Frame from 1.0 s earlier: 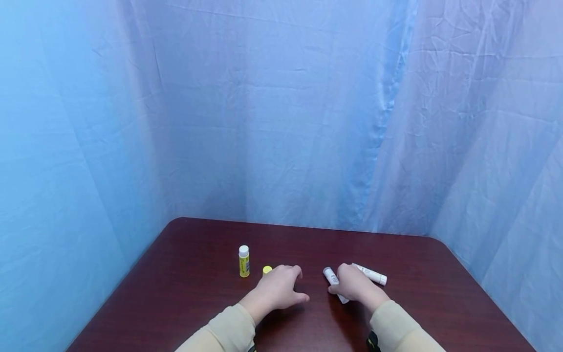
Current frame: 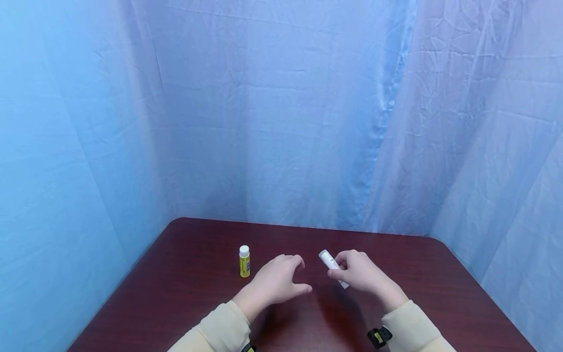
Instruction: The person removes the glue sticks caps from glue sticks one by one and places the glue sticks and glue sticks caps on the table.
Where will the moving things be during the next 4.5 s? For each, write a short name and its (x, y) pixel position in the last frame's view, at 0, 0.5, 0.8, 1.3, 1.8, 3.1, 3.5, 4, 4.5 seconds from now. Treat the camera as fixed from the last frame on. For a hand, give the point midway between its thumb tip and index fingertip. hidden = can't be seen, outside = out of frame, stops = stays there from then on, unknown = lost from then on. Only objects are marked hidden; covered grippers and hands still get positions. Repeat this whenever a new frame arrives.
white glue stick: (334, 270) (333, 271) (330, 275) (326, 275) (324, 273) (316, 281) (314, 286) (311, 288) (310, 291)
clear glue stick cap: (325, 255) (320, 259) (314, 268) (310, 268) (309, 265) (302, 278) (299, 282) (296, 285) (295, 290)
left hand: (308, 279) (306, 277) (300, 278) (294, 276) (294, 276) (294, 280) (297, 284) (298, 291) (301, 296)
right hand: (332, 272) (329, 273) (326, 277) (322, 279) (320, 276) (313, 287) (310, 290) (309, 293) (309, 299)

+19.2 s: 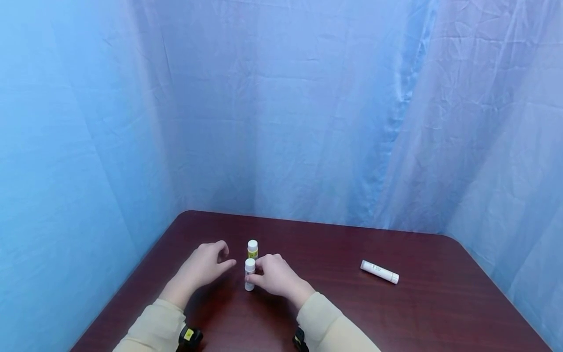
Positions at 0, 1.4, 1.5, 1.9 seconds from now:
left hand: (233, 260) (236, 251) (238, 249) unknown
right hand: (249, 277) (266, 268) (269, 268) unknown

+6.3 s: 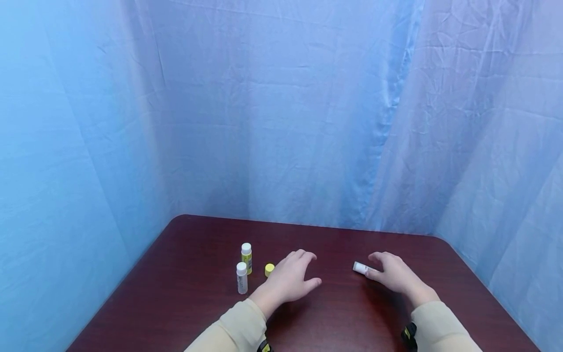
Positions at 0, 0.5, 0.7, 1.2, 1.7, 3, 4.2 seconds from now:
white glue stick: (370, 272) (370, 272) (370, 271) (370, 272) (370, 272) (355, 262) (338, 263)
left hand: (320, 268) (321, 271) (322, 272) (322, 274) (321, 274) (318, 270) (303, 275)
right hand: (368, 265) (367, 270) (368, 272) (370, 272) (370, 273) (356, 265) (338, 265)

